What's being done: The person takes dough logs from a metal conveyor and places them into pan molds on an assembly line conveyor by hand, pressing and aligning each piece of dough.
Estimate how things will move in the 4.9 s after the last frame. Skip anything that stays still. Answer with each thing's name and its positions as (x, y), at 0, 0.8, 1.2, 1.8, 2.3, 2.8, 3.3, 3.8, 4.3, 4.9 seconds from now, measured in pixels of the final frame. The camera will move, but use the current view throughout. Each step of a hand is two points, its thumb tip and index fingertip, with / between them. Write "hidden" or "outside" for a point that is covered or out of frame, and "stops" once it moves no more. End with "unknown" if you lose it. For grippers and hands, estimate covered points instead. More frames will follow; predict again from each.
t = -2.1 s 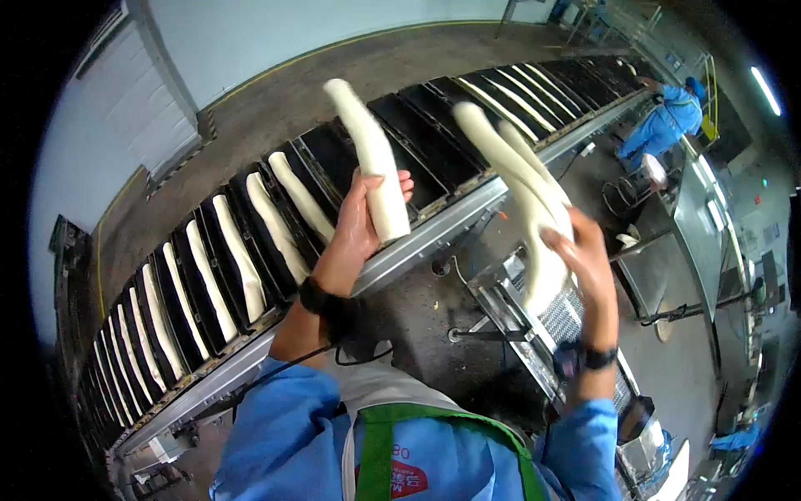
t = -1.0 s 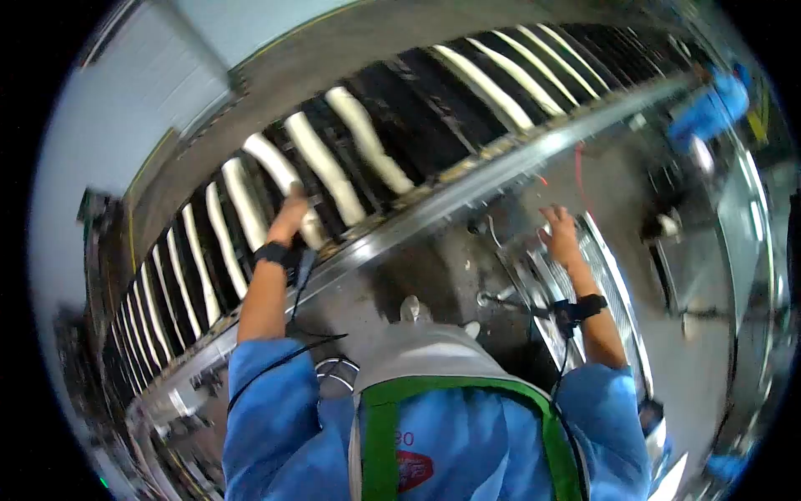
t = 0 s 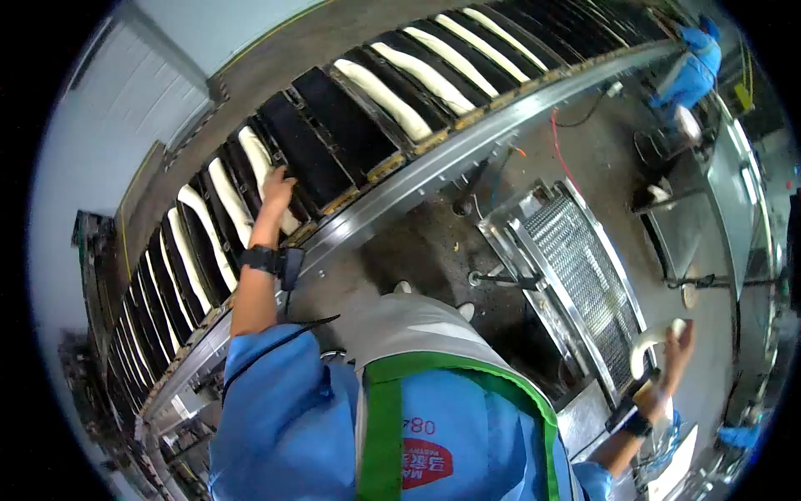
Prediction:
white dough log: (648, 343) (279, 152) (301, 135) (282, 145) (290, 144) (284, 141) (294, 139) stops
white dough log: hidden hidden (670, 343) (687, 334) (643, 117) (320, 124) (322, 126) (324, 127) (328, 124) (361, 105)
white dough log: hidden hidden hidden hidden hidden hidden hidden hidden (670, 338) (710, 285)
left hand: (291, 177)/(283, 166) (303, 193)/(300, 181) (343, 153)/(337, 143) (298, 191)/(295, 192) (319, 194)/(317, 183) (320, 182)/(315, 162) (324, 135)/(322, 135) (323, 123)/(322, 109) (329, 122)/(321, 121) (366, 94)/(348, 82)
right hand: (667, 327)/(677, 317) (493, 198)/(481, 168) (626, 290)/(634, 279) (692, 315)/(692, 312) (711, 172)/(728, 148) (447, 186)/(429, 169) (547, 222)/(541, 211) (577, 237)/(574, 224) (646, 314)/(661, 296) (723, 281)/(732, 275)

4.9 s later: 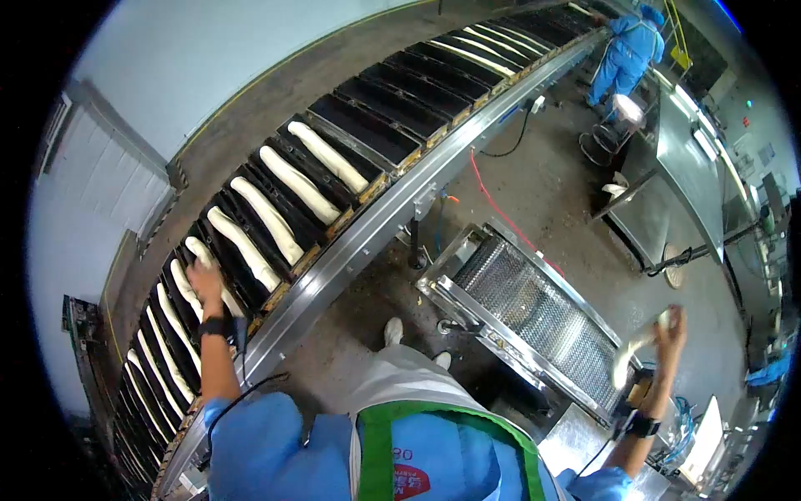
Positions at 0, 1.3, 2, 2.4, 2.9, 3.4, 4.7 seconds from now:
white dough log: (636, 344) (361, 118) (365, 124) (360, 127) (352, 138) stops
white dough log: hidden hidden (626, 388) (615, 232) (375, 114) stops
left hand: (211, 263)/(196, 255) (404, 152)/(397, 154) (383, 153)/(394, 147) (385, 151)/(380, 136) (403, 161)/(395, 149) (408, 159)/(399, 151) (399, 170)/(395, 162)
right hand: (661, 321)/(674, 304) (591, 390)/(607, 374) (611, 371)/(614, 368) (684, 240)/(683, 230) (445, 109)/(449, 102) (595, 348)/(606, 332) (718, 206)/(715, 193)

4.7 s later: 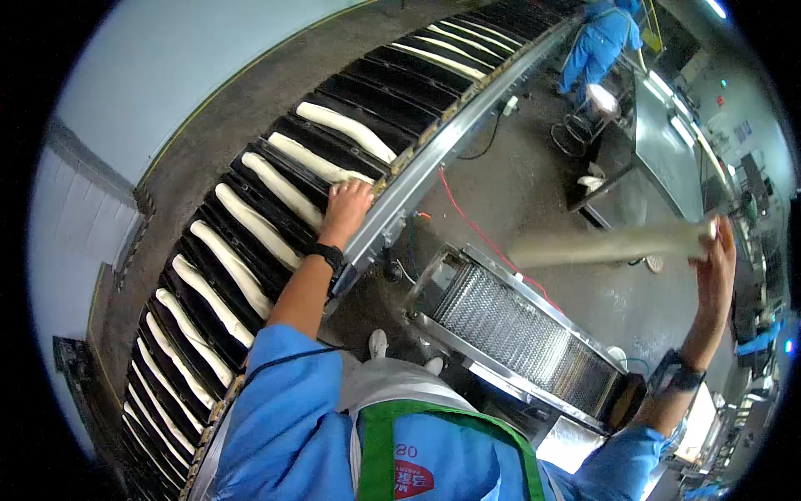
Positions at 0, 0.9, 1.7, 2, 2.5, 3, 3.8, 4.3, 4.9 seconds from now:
white dough log: (613, 244) (356, 108) stops
white dough log: hidden hidden hidden (634, 387) (465, 56) (354, 84) (365, 89) (390, 88) (397, 78)
left hand: (371, 195)/(366, 187) (364, 200)/(361, 194) (349, 210)/(348, 199) (350, 224)/(348, 214) (340, 223)/(338, 213) (338, 223)/(338, 215) (399, 110)/(393, 111) (416, 118)/(415, 111) (424, 113)/(419, 111)
right hand: (707, 235)/(704, 219) (576, 344)/(583, 331) (596, 401)/(601, 389) (625, 372)/(632, 362) (583, 62)/(581, 58) (458, 149)/(457, 147) (603, 341)/(614, 325) (632, 321)/(640, 311) (664, 222)/(666, 218)

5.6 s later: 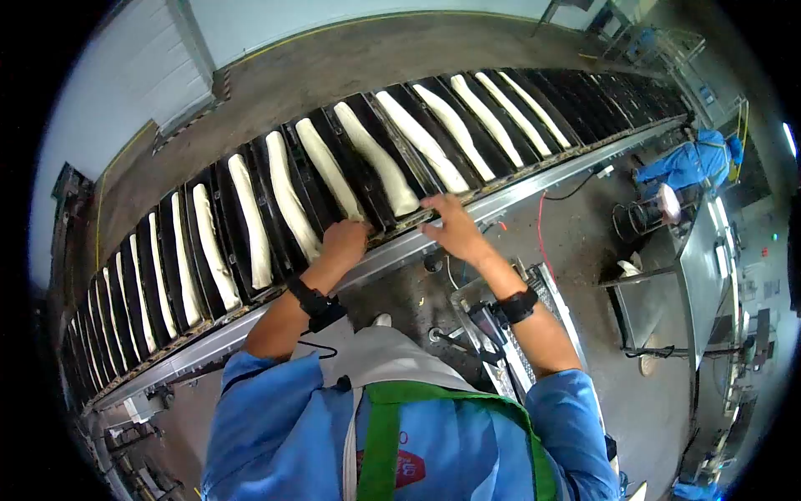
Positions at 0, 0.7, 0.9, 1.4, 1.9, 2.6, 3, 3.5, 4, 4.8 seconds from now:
white dough log: hidden hidden (610, 437) (620, 437) (706, 288) (579, 125) (563, 125) (572, 134) (571, 126) (562, 124)
white dough log: hidden hidden hidden hidden hidden hidden hidden hidden (707, 278) (579, 130)
left hand: (361, 234)/(362, 231) (508, 192)/(512, 175) (536, 182)/(537, 169) (522, 189)/(529, 170) (511, 194)/(513, 167) (573, 166)/(573, 152) (574, 149)/(562, 145) (584, 172)/(575, 171) (588, 171)/(580, 173) (588, 169)/(584, 169)
right hand: (424, 227)/(428, 203) (581, 363)/(584, 359) (580, 405)/(590, 401) (608, 423)/(614, 415) (725, 305)/(729, 299) (617, 221)/(613, 217) (641, 338)/(644, 334) (649, 386)/(653, 382) (710, 291)/(713, 287) (611, 164)/(614, 152)

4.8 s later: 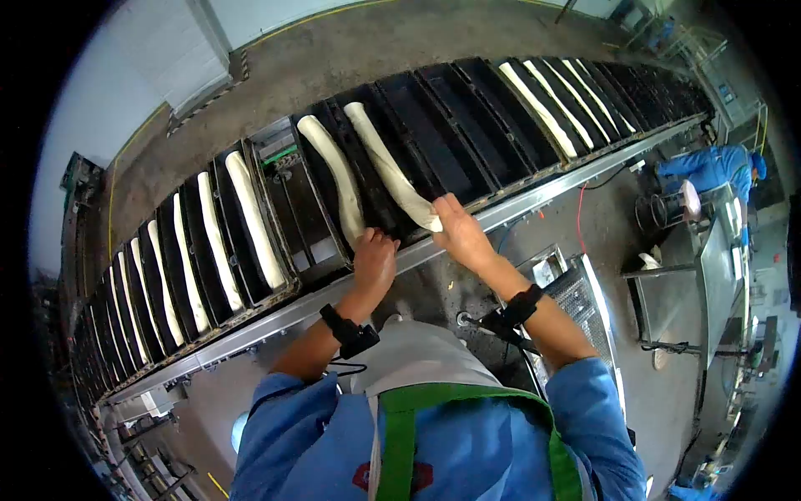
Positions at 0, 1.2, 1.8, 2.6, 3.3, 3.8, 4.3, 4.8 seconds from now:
white dough log: (390, 169) (354, 142) (348, 161) (340, 167) stops
white dough log: hidden (616, 445) (662, 430) (402, 155) (400, 140) (384, 139) stops
white dough log: hidden hidden hidden hidden hidden hidden (619, 431) (672, 204)
left hand: (396, 246)/(388, 248) (425, 220)/(408, 192) (420, 244)/(405, 225) (418, 245)/(407, 217) (445, 223)/(443, 206) (449, 224)/(441, 207) (433, 224)/(428, 201) (439, 201)/(433, 193)
right hand: (439, 231)/(437, 209) (606, 436)/(613, 428) (683, 430)/(689, 422) (551, 315)/(554, 299) (602, 452)/(610, 445) (610, 436)/(617, 430) (629, 420)/(635, 416) (734, 263)/(733, 252)

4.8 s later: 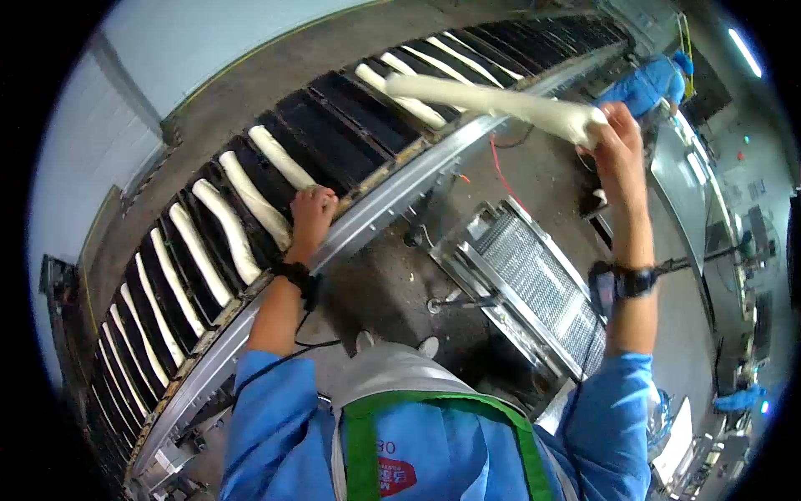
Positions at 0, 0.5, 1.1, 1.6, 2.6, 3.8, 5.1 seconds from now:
white dough log: (494, 103) (546, 224) (652, 489) outside hidden hidden hidden
white dough log: hidden hidden hidden (608, 373) (589, 352) (327, 143) (348, 141)
left hand: (335, 198)/(329, 194) (359, 193)/(361, 176) (345, 198)/(347, 173) (354, 218)/(348, 184) (341, 245)/(330, 206) (344, 246)/(329, 205) (358, 168)/(349, 163)
right hand: (597, 123)/(594, 116) (576, 187)/(579, 175) (683, 494)/(686, 494) (560, 461)/(572, 457) (614, 373)/(618, 366) (365, 116)/(376, 123) (610, 276)/(615, 261)

